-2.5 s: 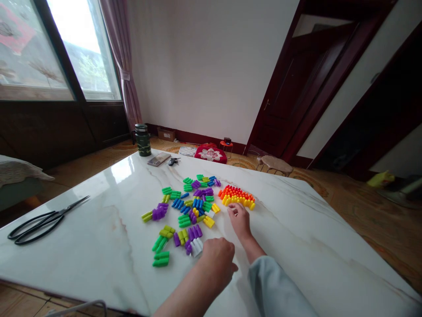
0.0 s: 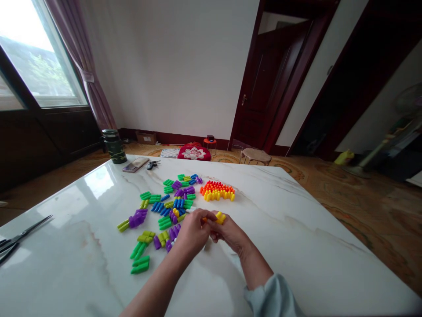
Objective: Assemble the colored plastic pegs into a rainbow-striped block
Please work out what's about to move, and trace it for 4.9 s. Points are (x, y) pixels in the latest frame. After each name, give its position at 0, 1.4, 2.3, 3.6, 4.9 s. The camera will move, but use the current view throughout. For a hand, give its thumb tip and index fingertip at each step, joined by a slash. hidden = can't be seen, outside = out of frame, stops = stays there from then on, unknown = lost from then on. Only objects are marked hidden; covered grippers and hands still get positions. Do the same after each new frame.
small yellow peg block: (221, 217) (234, 203) (229, 198) stops
wide yellow peg block: (207, 219) (195, 203) (193, 201) (204, 227) (231, 210)
left hand: (205, 225)/(216, 219) (196, 200)/(193, 205) (193, 198)/(191, 204) (198, 229)/(201, 228) (203, 226)/(205, 222)
right hand: (208, 220)/(206, 222) (231, 204)/(231, 203) (226, 200)/(228, 199) (216, 219)/(215, 216) (233, 212)/(232, 210)

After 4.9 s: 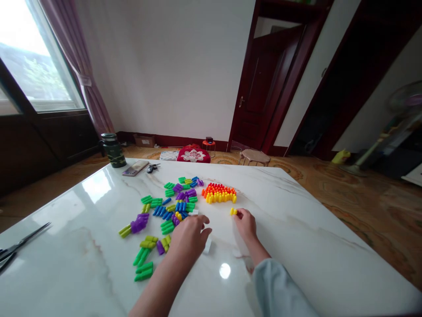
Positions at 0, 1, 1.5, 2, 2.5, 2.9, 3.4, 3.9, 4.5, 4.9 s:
wide yellow peg block: (233, 211) (232, 199) stops
purple peg cluster: (140, 223) (140, 223) (140, 223) (140, 223) (140, 223) (140, 223) (144, 218) (158, 229) (162, 222) (163, 219)
left hand: (207, 229)/(209, 225) (207, 234)/(207, 229) (207, 234)/(206, 228) (207, 236)/(206, 229) (209, 243)/(207, 233) (181, 230)/(182, 224) (152, 216)/(147, 211) (165, 217)/(164, 211) (160, 236)/(166, 222) (159, 227)/(165, 215)
right hand: (235, 214)/(234, 212) (230, 212)/(229, 206) (234, 210)/(233, 206) (232, 212)/(232, 204) (230, 220)/(227, 210) (225, 230)/(223, 224) (215, 229)/(213, 225) (212, 232)/(210, 229) (210, 235)/(208, 233) (209, 237)/(207, 235)

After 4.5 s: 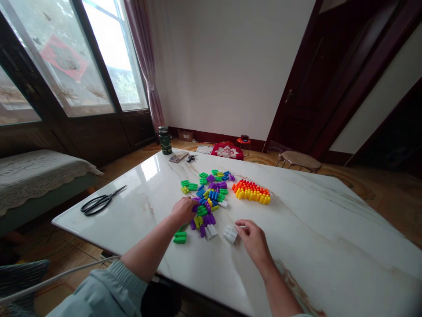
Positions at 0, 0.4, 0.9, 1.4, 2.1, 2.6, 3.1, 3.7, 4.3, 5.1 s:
white peg block: (230, 234) (230, 234) (229, 234) (229, 234) (231, 233) (225, 211) stops
purple peg cluster: (196, 203) (197, 201) (202, 206) (205, 207) (206, 211) hidden hidden hidden hidden hidden
blue peg block: (226, 176) (226, 176) (226, 176) (226, 176) (226, 176) (226, 176) (226, 176) (226, 176) (224, 181) (221, 190)
small purple peg block: (232, 178) (232, 178) (232, 178) (232, 178) (232, 178) (232, 178) (232, 178) (232, 178) (229, 176) (226, 190)
left hand: (194, 214)/(199, 205) (194, 207)/(199, 199) (200, 212)/(204, 207) (202, 212)/(207, 206) (206, 248)/(205, 247) (209, 212)/(212, 211) (228, 187)/(223, 175) (227, 182)/(218, 183) (233, 179)/(232, 176) (222, 206)/(223, 201)
right hand: (238, 226)/(236, 225) (237, 228)/(234, 226) (235, 230)/(232, 229) (234, 230)/(231, 229) (232, 240)/(230, 226) (232, 230)/(229, 222) (242, 232)/(237, 228) (242, 236)/(237, 232) (243, 241)/(238, 235) (243, 231)/(239, 229)

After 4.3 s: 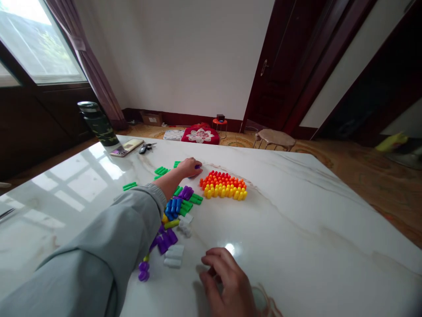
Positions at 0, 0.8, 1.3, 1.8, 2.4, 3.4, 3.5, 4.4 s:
small yellow peg block: (160, 218) (160, 218) (160, 218) (163, 218) (191, 238) (228, 199) (231, 198) (235, 197)
blue peg block: (186, 178) (176, 196) (172, 197) (172, 197) (172, 197) hidden hidden hidden
small purple peg block: (198, 166) (188, 190) stops
left hand: (202, 172)/(202, 167) (176, 223)/(181, 210) outside/(158, 301) (159, 224)/(165, 214) (184, 240)/(187, 234) (211, 297)/(215, 268) (210, 296)/(214, 265) (208, 302)/(210, 271)
right hand: (208, 273)/(201, 266) (207, 257)/(203, 252) (186, 281)/(178, 277) (186, 276)/(175, 276) (196, 255)/(196, 235) (232, 204)/(232, 199) (235, 205)/(235, 199) (226, 214)/(224, 202)

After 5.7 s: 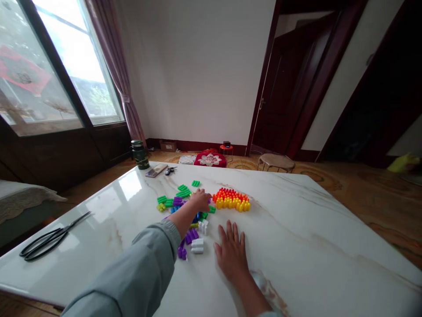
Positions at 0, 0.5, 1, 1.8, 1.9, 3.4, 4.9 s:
small purple peg block: (208, 199) (203, 199) (198, 199) (191, 212) (191, 213) (202, 224) (216, 206)
wide purple peg block: hidden hidden (189, 198) (181, 215) (182, 216) (197, 222) (181, 207)
left hand: (207, 210)/(212, 198) (204, 211)/(210, 201) (199, 208)/(200, 204) (194, 219)/(192, 212) (194, 219)/(192, 213) (202, 223)/(199, 217) (182, 210)/(185, 204)
right hand: (216, 244)/(220, 227) (216, 244)/(220, 227) (216, 243)/(220, 227) (201, 215)/(200, 208) (201, 213)/(197, 207) (200, 230)/(198, 219) (215, 218)/(214, 210)

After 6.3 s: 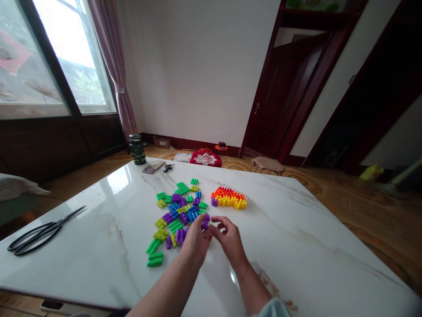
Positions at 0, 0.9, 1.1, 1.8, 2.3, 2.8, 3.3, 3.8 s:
wide purple peg block: (205, 221) (222, 225) (221, 226) (221, 231) (223, 227) (226, 213) (221, 206) (221, 204)
right hand: (213, 225)/(212, 220) (235, 223)/(232, 220) (228, 223)/(229, 215) (222, 226)/(228, 226) (223, 230)/(220, 224) (226, 217)/(226, 210) (224, 216)/(221, 210) (223, 217)/(220, 209)

